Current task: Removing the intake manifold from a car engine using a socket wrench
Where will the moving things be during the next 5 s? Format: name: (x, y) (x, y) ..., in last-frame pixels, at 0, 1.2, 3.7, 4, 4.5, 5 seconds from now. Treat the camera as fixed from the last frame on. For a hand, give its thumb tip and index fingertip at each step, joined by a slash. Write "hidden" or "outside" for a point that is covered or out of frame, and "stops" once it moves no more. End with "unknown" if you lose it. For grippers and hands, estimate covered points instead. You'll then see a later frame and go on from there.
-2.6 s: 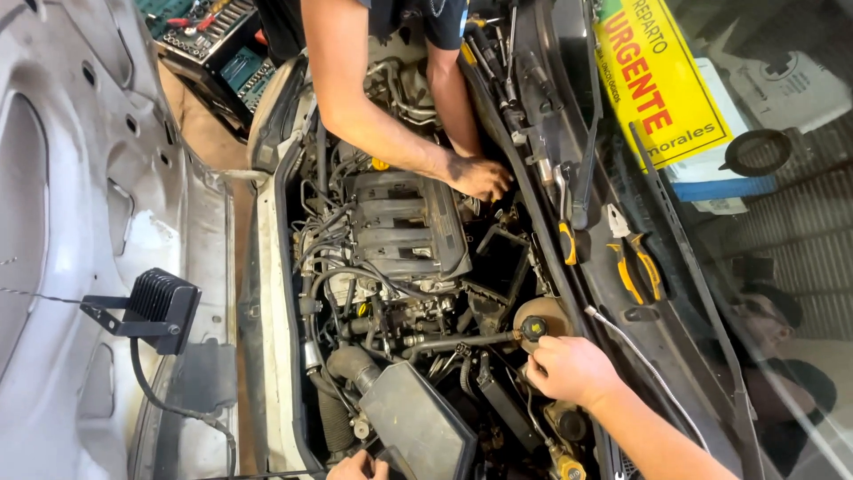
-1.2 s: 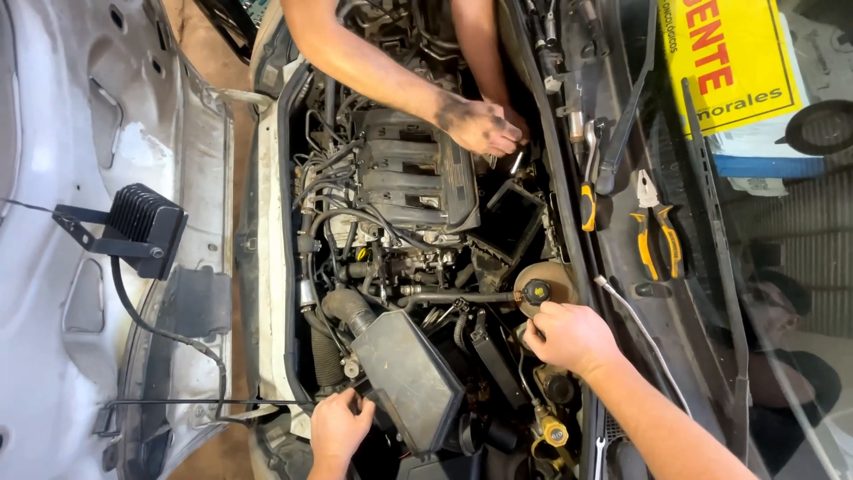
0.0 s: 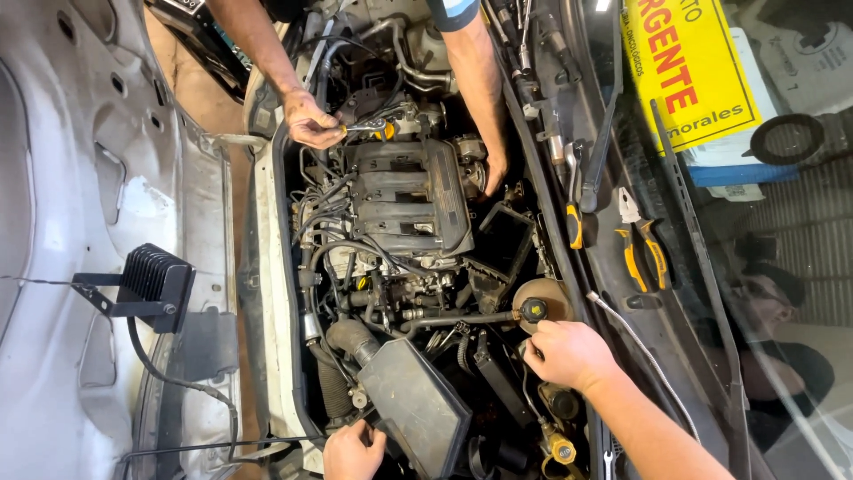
ratchet socket wrench with yellow handle: (364, 128) (364, 128) (364, 128) (364, 128) (388, 128) (563, 208)
right hand: (529, 342)/(544, 350) (529, 342)/(544, 353) (479, 180)/(483, 181) (465, 164)/(457, 160) (399, 140)/(402, 140) (597, 194)/(582, 227)

